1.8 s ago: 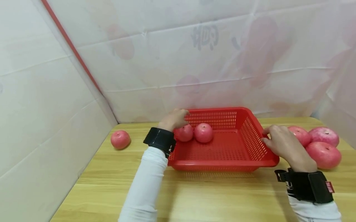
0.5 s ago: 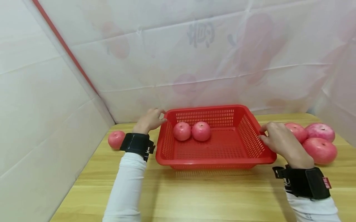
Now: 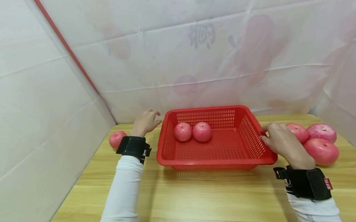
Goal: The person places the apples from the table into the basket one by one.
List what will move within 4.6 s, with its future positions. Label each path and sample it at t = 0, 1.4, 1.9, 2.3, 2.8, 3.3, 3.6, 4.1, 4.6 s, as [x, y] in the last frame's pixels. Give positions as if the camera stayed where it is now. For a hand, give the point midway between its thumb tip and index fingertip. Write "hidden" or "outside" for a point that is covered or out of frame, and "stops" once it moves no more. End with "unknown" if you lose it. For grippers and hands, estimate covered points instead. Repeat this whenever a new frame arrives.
left hand: [162, 118] [142, 124] [137, 126] [134, 129] [129, 134] [125, 135] [125, 135] [126, 139] [126, 139]

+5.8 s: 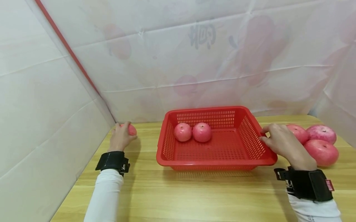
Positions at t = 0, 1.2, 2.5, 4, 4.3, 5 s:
pink-red apple: [127, 131] [142, 120] [158, 111] [175, 108] [178, 110] [188, 110]
left hand: [133, 130] [148, 118] [165, 109] [183, 107] [187, 109] [196, 109]

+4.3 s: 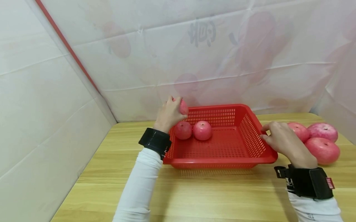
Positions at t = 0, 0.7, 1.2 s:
pink-red apple: [179, 108] [188, 108] [195, 108]
left hand: [187, 107] [197, 107] [203, 107]

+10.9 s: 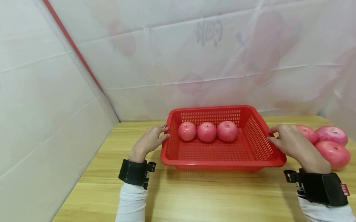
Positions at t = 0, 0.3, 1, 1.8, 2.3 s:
right hand: [272, 138] [272, 137] [304, 124] [320, 126] [323, 128]

